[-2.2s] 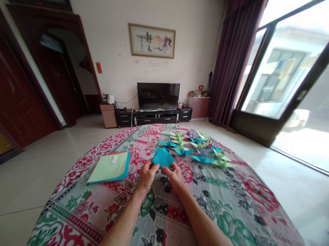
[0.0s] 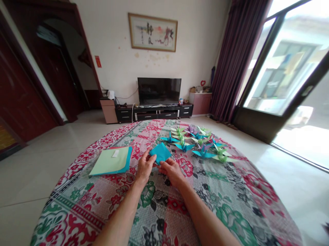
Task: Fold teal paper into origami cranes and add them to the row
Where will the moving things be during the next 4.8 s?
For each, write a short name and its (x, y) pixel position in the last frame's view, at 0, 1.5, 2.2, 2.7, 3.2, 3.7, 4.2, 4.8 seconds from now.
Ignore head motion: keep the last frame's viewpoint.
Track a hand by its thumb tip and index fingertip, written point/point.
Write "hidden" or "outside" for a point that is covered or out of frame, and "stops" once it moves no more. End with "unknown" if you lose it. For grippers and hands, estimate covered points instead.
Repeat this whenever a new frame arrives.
teal folded origami paper: (160, 152) (164, 154) (164, 155) (164, 152) (161, 154) (162, 160) (163, 163) (161, 165)
left hand: (156, 155)/(152, 147) (159, 160)/(161, 156) (157, 159)/(157, 151) (161, 158)/(161, 158) (158, 158)/(158, 153) (159, 162)/(160, 163) (161, 162)/(162, 156) (160, 161)/(161, 158)
right hand: (161, 161)/(163, 162) (162, 160)/(163, 162) (161, 161)/(161, 162) (161, 160)/(162, 163) (165, 158)/(168, 151) (166, 161)/(165, 156) stops

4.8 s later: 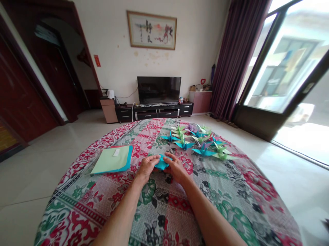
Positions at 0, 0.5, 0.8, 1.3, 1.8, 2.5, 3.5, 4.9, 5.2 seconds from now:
teal folded origami paper: (161, 163) (153, 155) (153, 155) (157, 154) (161, 155) (162, 155) (161, 159) (164, 163) (164, 161)
left hand: (160, 159)/(161, 157) (149, 155)/(148, 152) (148, 155)/(148, 152) (155, 156)/(155, 152) (160, 158)/(159, 154) (161, 158)/(161, 155) (157, 157)/(154, 148) (165, 167)/(165, 159) (164, 167)/(165, 159)
right hand: (164, 157)/(165, 153) (163, 159)/(164, 156) (158, 162)/(160, 157) (164, 158)/(164, 157) (168, 154)/(168, 154) (171, 154)/(170, 154) (166, 160)/(165, 155) stops

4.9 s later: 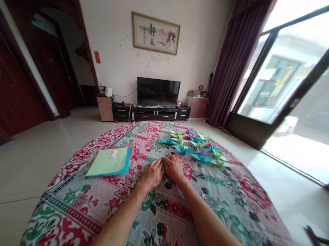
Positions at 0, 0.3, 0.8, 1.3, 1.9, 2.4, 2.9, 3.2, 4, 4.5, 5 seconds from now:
teal folded origami paper: (163, 167) (163, 165) (164, 166) (164, 166) (163, 165) (162, 165) (163, 166) (167, 158) (163, 155) (162, 154) (164, 157)
left hand: (164, 171)/(164, 163) (163, 171)/(164, 163) (164, 171)/(165, 162) (163, 171)/(166, 161) (157, 165)/(162, 163) (153, 159)/(158, 157) (159, 164)/(159, 160) (162, 158)/(160, 156) (162, 159)/(161, 158) (160, 158)/(161, 158) (159, 155)/(162, 158)
right hand: (165, 162)/(163, 160) (165, 163)/(162, 159) (169, 165)/(165, 160) (167, 166)/(166, 160) (163, 170)/(165, 160) (163, 170)/(167, 159) (169, 167)/(166, 158) (172, 159)/(171, 152) (171, 159)/(169, 151) (169, 160)/(166, 152) (171, 163)/(168, 162)

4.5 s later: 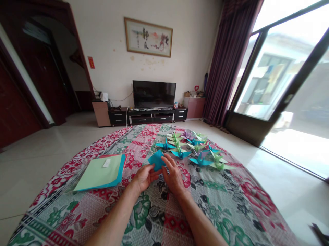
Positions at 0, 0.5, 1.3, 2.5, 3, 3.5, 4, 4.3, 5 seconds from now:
teal folded origami paper: (157, 161) (159, 164) (156, 172) (161, 169) (160, 169) (162, 169) (163, 168) (163, 167) (158, 167)
left hand: (155, 165)/(156, 164) (153, 162)/(157, 165) (156, 171)/(157, 172) (158, 164)/(158, 169) (160, 166)/(160, 164) (160, 164)/(161, 161) (160, 164)/(161, 163) (160, 165)/(159, 167) (156, 163)/(156, 168)
right hand: (165, 167)/(161, 158) (167, 170)/(164, 170) (165, 175)/(162, 176) (165, 165)/(166, 163) (166, 168)/(164, 164) (165, 166)/(163, 165) (167, 165)/(166, 162) (168, 165)/(167, 162) (163, 166)/(159, 160)

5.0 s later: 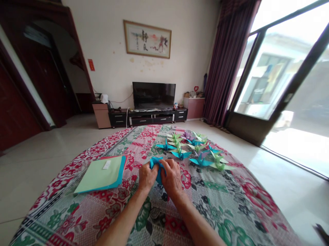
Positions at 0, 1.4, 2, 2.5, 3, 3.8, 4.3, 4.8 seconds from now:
teal folded origami paper: (158, 168) (157, 168) (157, 166) (159, 164) (166, 162) (167, 160) (163, 169) (160, 169)
left hand: (157, 164)/(157, 169) (152, 157)/(150, 169) (151, 161)/(152, 159) (151, 162)/(149, 156) (158, 166)/(158, 163) (161, 168)/(158, 157) (157, 163)/(159, 160) (154, 164)/(156, 161)
right hand: (163, 168)/(159, 162) (165, 170)/(165, 159) (163, 165)/(168, 154) (164, 165)/(170, 155) (168, 162)/(173, 154) (164, 164)/(172, 156) (160, 171)/(166, 157) (157, 174)/(163, 158)

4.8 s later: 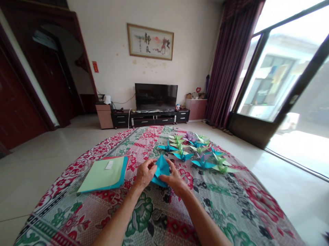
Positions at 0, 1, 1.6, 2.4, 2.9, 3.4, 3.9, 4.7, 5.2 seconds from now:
teal folded origami paper: (161, 170) (161, 173) (163, 176) (159, 168) (164, 165) stops
left hand: (156, 166)/(158, 162) (156, 171)/(160, 164) (155, 174)/(162, 172) (157, 166)/(155, 155) (159, 167)/(161, 161) (159, 167)/(158, 157) (157, 168)/(158, 163) (154, 170)/(159, 170) (154, 169)/(160, 168)
right hand: (159, 175)/(165, 160) (161, 178)/(165, 161) (162, 176)/(166, 162) (171, 161)/(170, 156) (167, 164)/(173, 155) (165, 166)/(170, 157) (165, 168)/(167, 162) (169, 162)/(165, 164) (167, 166)/(167, 163)

